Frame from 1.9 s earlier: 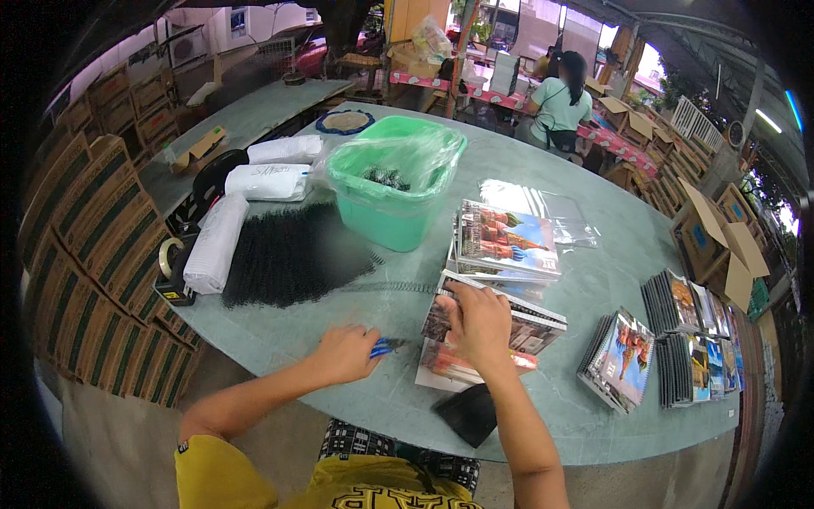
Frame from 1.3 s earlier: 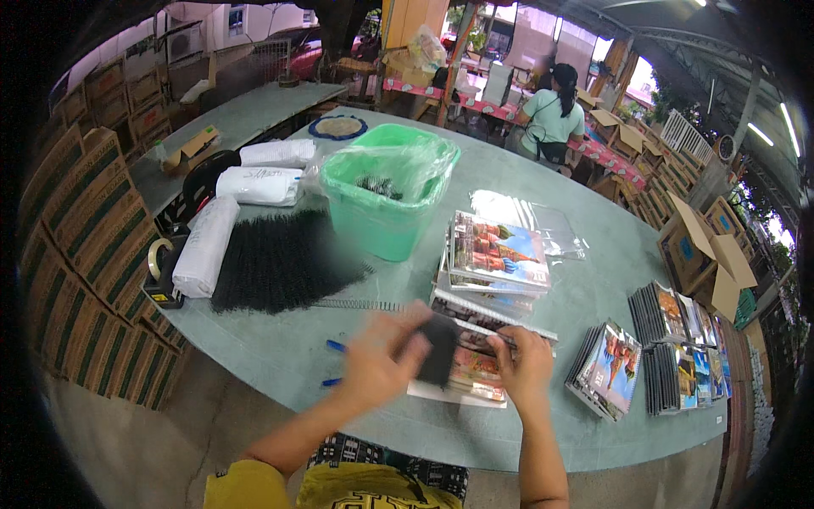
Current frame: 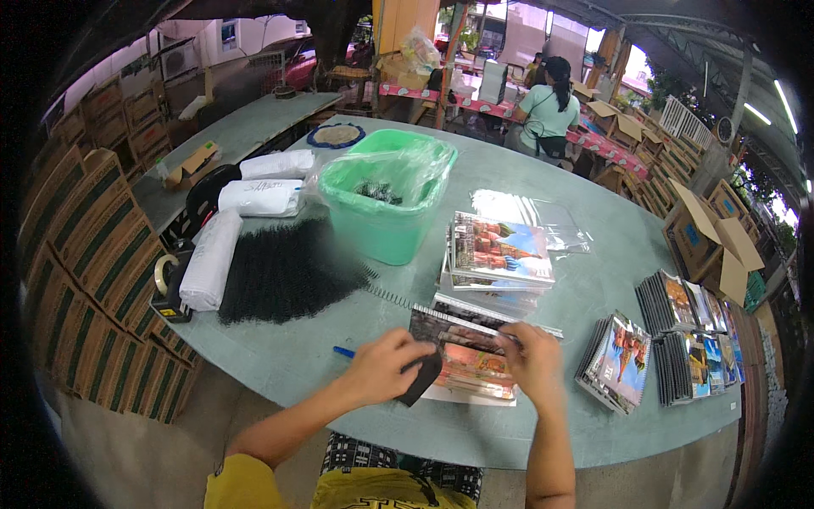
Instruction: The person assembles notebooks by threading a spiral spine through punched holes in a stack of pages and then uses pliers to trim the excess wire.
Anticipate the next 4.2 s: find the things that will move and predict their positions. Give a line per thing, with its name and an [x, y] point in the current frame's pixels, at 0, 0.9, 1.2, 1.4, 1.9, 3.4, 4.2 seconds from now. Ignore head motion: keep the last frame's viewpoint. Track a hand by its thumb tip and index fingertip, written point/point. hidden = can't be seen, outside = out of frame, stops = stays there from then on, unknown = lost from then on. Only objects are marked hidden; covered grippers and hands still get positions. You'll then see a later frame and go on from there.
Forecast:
black rubber pad: [421, 374] [437, 312] [452, 333] [461, 342] [464, 382] [445, 407] [493, 355]
notebook with cathedral cover: [468, 336] [484, 339] [480, 340] [484, 340] [477, 338] stops
black spiral coil: [397, 299] [470, 332] [465, 327] [477, 335] [448, 323] [446, 318] [453, 320]
left hand: [415, 368]/[426, 351] [419, 297]/[416, 275] [434, 323]/[449, 304] [448, 347]/[462, 327] [460, 361]/[476, 346] [452, 392]/[475, 384] [478, 350]/[490, 333]

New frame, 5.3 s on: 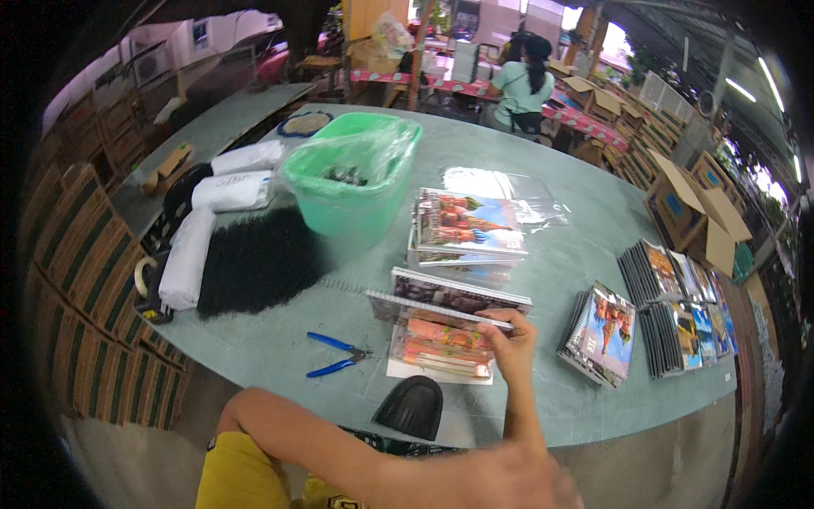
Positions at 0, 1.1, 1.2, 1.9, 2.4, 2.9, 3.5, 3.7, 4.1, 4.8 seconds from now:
blue-handled pliers: [341, 355] [341, 355] [341, 355] [341, 355] [341, 355] [326, 340] [338, 338] [341, 339] [344, 314] [323, 279]
notebook with cathedral cover: [439, 316] [457, 319] [459, 315] [458, 315] [440, 314] [448, 324] [442, 315] [438, 315] [441, 316] [453, 315]
black spiral coil: [413, 303] [418, 311] [421, 305] [426, 307] [426, 303] [437, 322] [436, 308] [432, 307] [437, 309] [457, 315]
left hand: outside [462, 328]/[457, 308] [460, 328]/[456, 308] [454, 324]/[453, 307] [503, 339]/[507, 330] [356, 369]/[371, 344] [351, 365]/[367, 349] [360, 353]/[376, 336] [360, 328]/[359, 311] [366, 312]/[367, 305]
right hand: [477, 328]/[483, 316] [482, 323]/[480, 308] [487, 322]/[485, 309] [494, 319]/[492, 309] [488, 336]/[485, 328] [498, 338]/[495, 321] [385, 307]/[378, 286] [388, 306]/[363, 286] [388, 310]/[366, 295] [401, 312]/[399, 295]

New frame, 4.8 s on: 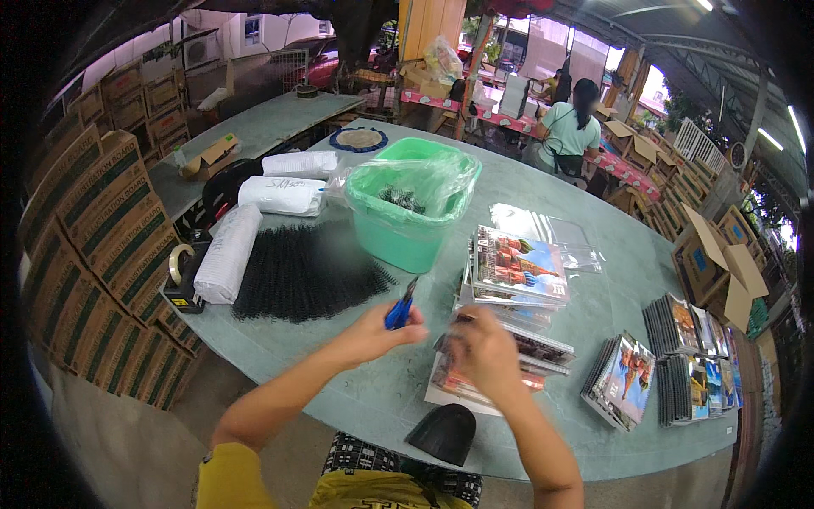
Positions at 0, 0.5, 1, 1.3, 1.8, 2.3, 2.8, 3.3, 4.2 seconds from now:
blue-handled pliers: [402, 308] [410, 180] [356, 330] [363, 333] [351, 337] stops
notebook with cathedral cover: [506, 352] [490, 355] [679, 328] [626, 383] stops
notebook with cathedral cover: [524, 338] [524, 338] [524, 338] [524, 338] [524, 338] [524, 338] [489, 342] [490, 352] [502, 349]
black spiral coil: [506, 352] [489, 359] [671, 324] [606, 367] stops
black spiral coil: hidden hidden hidden hidden hidden hidden hidden [270, 268] [418, 326]
left hand: [423, 340]/[423, 333] [424, 201]/[401, 176] [351, 340]/[338, 318] [356, 339]/[343, 319] [263, 280]/[252, 270] [243, 281]/[234, 277] [265, 287]/[253, 284] [277, 281]/[274, 280] [429, 333]/[426, 322]
right hand: [455, 344]/[456, 328] [472, 364]/[483, 353] [665, 340]/[678, 322] [609, 344]/[614, 334] unknown

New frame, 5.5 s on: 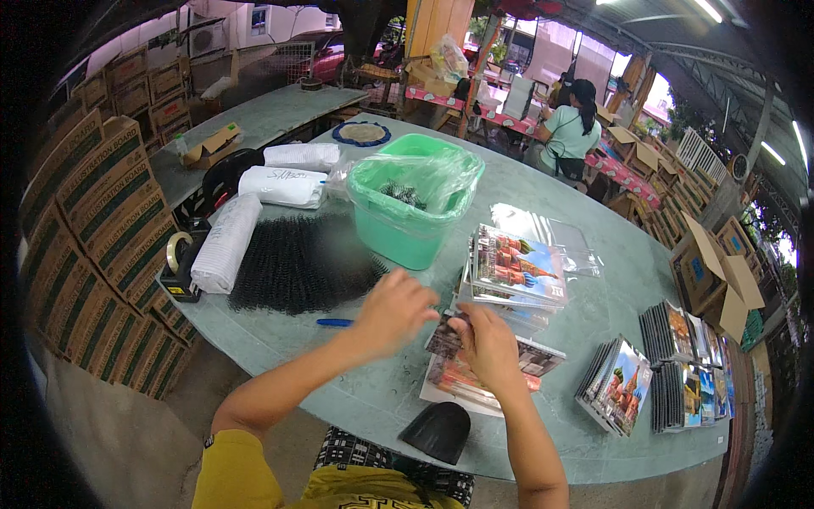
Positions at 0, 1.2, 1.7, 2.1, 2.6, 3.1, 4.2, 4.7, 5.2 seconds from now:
blue-handled pliers: [338, 323] [435, 323] [390, 352] stops
black rubber pad: [438, 431] [438, 431] [438, 431] [444, 356] [447, 351] [461, 376] [491, 342] [452, 415] [447, 410]
notebook with cathedral cover: [499, 346] [502, 345] [492, 340] [484, 340] [488, 348] [488, 349] [496, 354] [471, 346] [475, 346]
black spiral coil: [413, 291] [432, 309] [427, 299] [430, 305] [382, 308] [427, 317] [463, 331] [446, 332] [437, 323]
left hand: [432, 324]/[427, 310] [409, 338]/[413, 309] [422, 393]/[410, 366] [446, 361]/[451, 336] [435, 338]/[446, 318] [449, 356]/[465, 342] [476, 337]/[485, 320] [456, 399]/[459, 387] [474, 350]/[479, 334]
right hand: [454, 323]/[462, 314] [451, 323]/[457, 312] [447, 308]/[457, 301] [487, 327]/[496, 315] [494, 352]/[494, 339] [497, 354]/[495, 340] [528, 357]/[527, 355] [511, 357]/[516, 340] [497, 353]/[499, 339]

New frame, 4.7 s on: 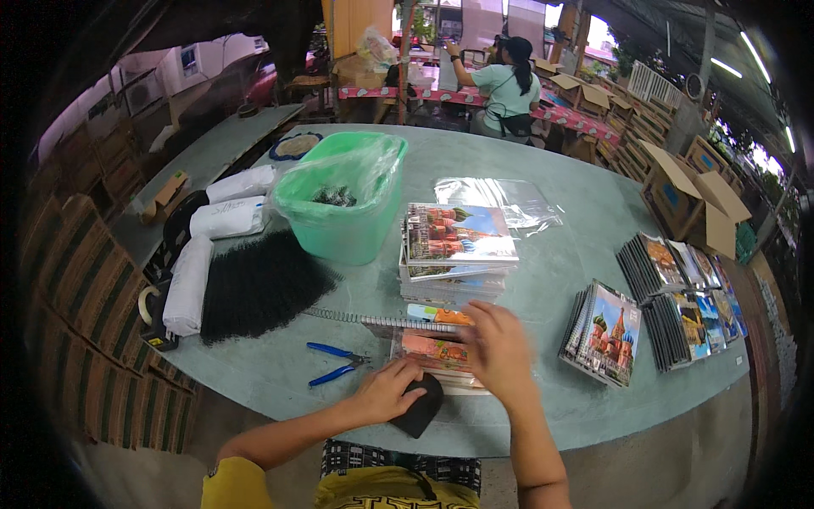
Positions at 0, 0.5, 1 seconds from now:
black spiral coil: [388, 321] [377, 314] [397, 298]
left hand: [421, 385]/[419, 373] [421, 334]/[422, 316] [430, 321]/[429, 306]
right hand: [463, 333]/[464, 315] [447, 331]/[446, 316] [453, 327]/[455, 316]

